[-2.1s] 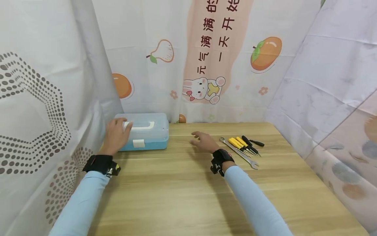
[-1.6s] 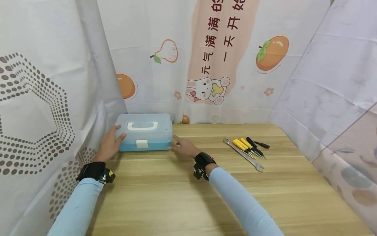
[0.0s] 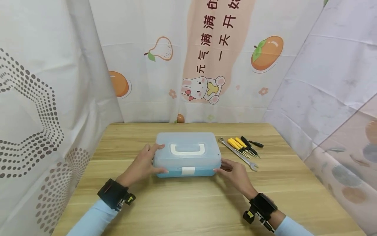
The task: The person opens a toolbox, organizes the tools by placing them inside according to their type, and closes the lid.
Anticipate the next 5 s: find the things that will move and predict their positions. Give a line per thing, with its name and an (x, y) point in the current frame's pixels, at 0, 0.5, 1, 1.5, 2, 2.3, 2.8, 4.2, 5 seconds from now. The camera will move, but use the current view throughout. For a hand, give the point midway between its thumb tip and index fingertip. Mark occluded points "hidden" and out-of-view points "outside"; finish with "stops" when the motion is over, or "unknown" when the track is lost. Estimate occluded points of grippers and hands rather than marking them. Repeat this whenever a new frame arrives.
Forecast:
left hand: (169, 160) (169, 160) (168, 160) (168, 159) (168, 160) (168, 159) (167, 159) (162, 157) (156, 165)
right hand: (221, 166) (200, 178) (192, 174) (192, 175) (192, 176) (194, 176) (194, 189) (221, 160) (223, 122)

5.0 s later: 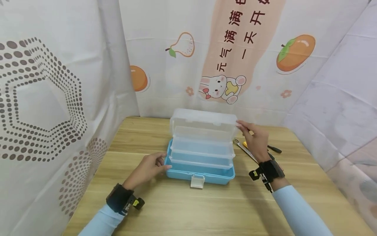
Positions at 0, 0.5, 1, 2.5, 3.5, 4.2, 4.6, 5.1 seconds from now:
silver combination wrench: (247, 152) (247, 152) hidden (249, 154) (251, 154) (254, 155) (255, 153) (256, 151)
left hand: (171, 162) (172, 166) (173, 167) (170, 168) stops
right hand: (242, 124) (234, 116) (230, 129) (265, 169) (266, 169) (268, 168) stops

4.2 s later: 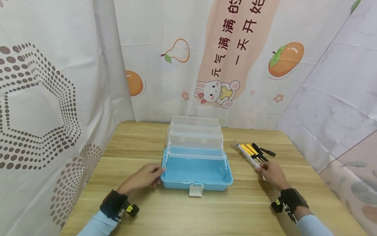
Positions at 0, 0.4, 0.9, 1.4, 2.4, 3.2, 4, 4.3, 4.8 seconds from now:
silver combination wrench: (249, 157) (250, 156) (252, 154) (252, 153) (250, 150) (248, 148) (245, 148) (243, 148) (241, 148)
right hand: (264, 171) (265, 170) (264, 168) (265, 166) (263, 163) (261, 162) (258, 162) (257, 162) (255, 163)

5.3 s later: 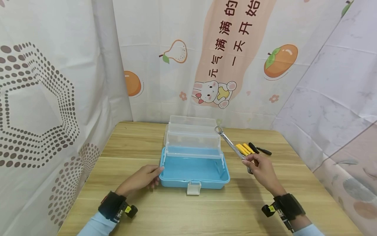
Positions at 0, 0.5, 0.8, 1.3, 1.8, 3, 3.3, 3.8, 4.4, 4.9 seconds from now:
silver combination wrench: (235, 149) (232, 150) (229, 150) (225, 151) (221, 152) (207, 160) (204, 163) (199, 168) (194, 177) (194, 179)
right hand: (248, 163) (246, 163) (245, 164) (240, 164) (236, 164) (225, 171) (222, 173) (219, 176) (213, 179) (213, 181)

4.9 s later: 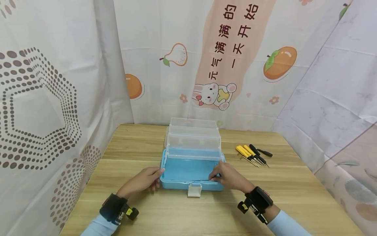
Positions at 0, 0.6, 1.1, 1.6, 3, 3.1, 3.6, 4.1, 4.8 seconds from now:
right hand: (214, 182) (214, 178) (261, 164) (263, 169) (267, 167) (267, 166) (265, 164) (267, 166) (268, 164)

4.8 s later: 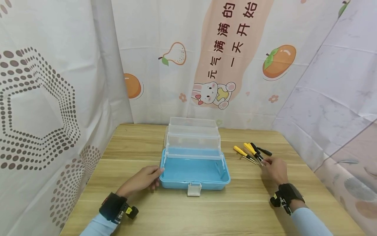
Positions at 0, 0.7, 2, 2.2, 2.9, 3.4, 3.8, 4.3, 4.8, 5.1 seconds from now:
yellow-handled screwdriver: (253, 152) (251, 150) (248, 148) (248, 148) (246, 147) (245, 146) (244, 146) (242, 145) stops
right hand: (268, 163) (267, 162) (264, 160) (263, 160) (262, 159) (261, 158) (259, 157) (257, 157) (256, 156) (255, 155)

